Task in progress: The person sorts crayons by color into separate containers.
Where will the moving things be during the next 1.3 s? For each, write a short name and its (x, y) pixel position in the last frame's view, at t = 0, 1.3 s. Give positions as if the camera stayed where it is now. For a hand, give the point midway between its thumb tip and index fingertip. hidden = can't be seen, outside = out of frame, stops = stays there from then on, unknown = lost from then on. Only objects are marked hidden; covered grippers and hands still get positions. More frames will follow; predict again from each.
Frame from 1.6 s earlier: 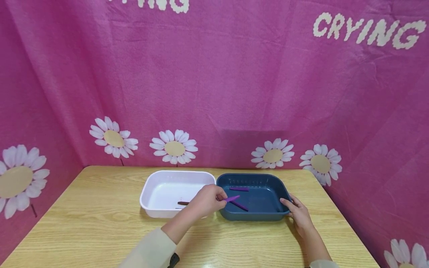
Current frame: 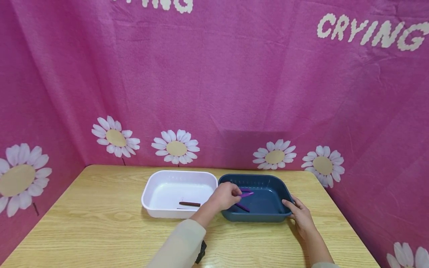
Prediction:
purple crayon: (245, 195) (250, 213)

